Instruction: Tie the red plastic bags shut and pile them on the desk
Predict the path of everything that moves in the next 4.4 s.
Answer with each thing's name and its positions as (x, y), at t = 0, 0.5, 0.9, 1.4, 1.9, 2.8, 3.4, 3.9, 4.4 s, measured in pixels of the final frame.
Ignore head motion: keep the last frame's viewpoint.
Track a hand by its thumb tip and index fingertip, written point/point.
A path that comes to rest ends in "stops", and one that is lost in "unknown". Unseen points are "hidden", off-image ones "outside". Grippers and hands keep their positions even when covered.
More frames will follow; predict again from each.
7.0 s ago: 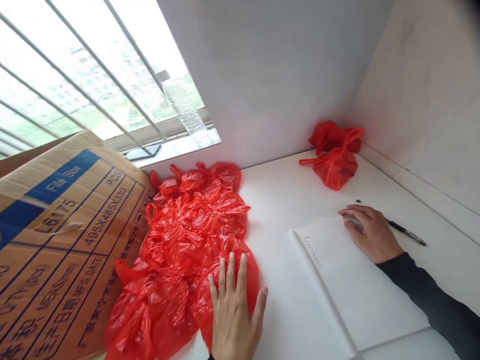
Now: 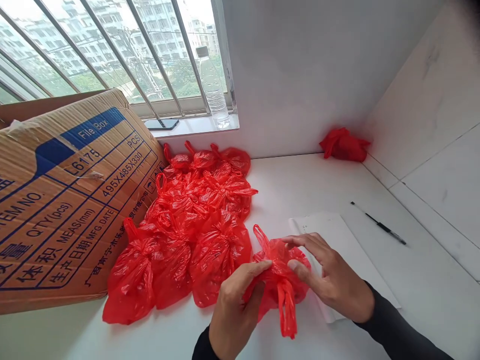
red plastic bag with packets: (281, 275) (280, 274) (282, 272) (277, 297) (271, 306) (276, 300) (277, 306) (276, 302) (277, 294)
left hand: (261, 280)/(274, 267) (264, 281)/(259, 251) (234, 276)/(234, 270) (264, 297)/(240, 296) (252, 291)/(247, 310) (225, 298)/(229, 293) (229, 299)/(230, 299) (235, 295)/(239, 296) (231, 286)/(227, 273)
right hand: (293, 259)/(284, 251) (301, 256)/(296, 233) (348, 250)/(347, 244) (295, 323)/(294, 335) (290, 293)/(276, 291) (304, 280)/(288, 278) (296, 291)/(286, 294) (289, 281)/(294, 286) (303, 275)/(302, 284)

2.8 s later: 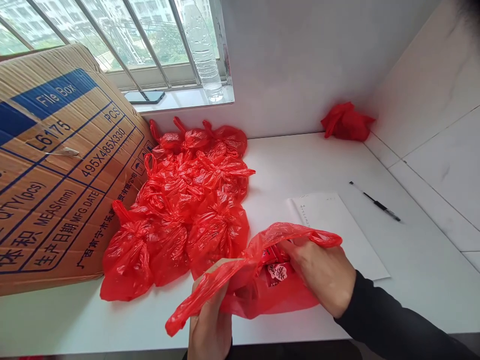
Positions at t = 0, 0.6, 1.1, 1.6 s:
left hand: (219, 276)/(224, 271) (223, 277)/(224, 276) (229, 273)/(234, 273) (225, 264)/(221, 252)
right hand: (299, 255)/(283, 255) (291, 266)/(280, 269) (285, 257)/(289, 261) (298, 251)/(297, 259)

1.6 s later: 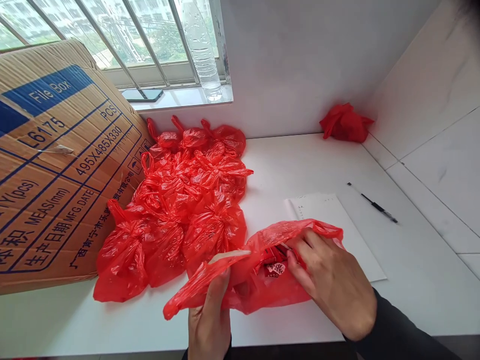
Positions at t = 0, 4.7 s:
red plastic bag with packets: (269, 270) (259, 290)
left hand: (220, 265)/(217, 252) (237, 296)/(239, 259)

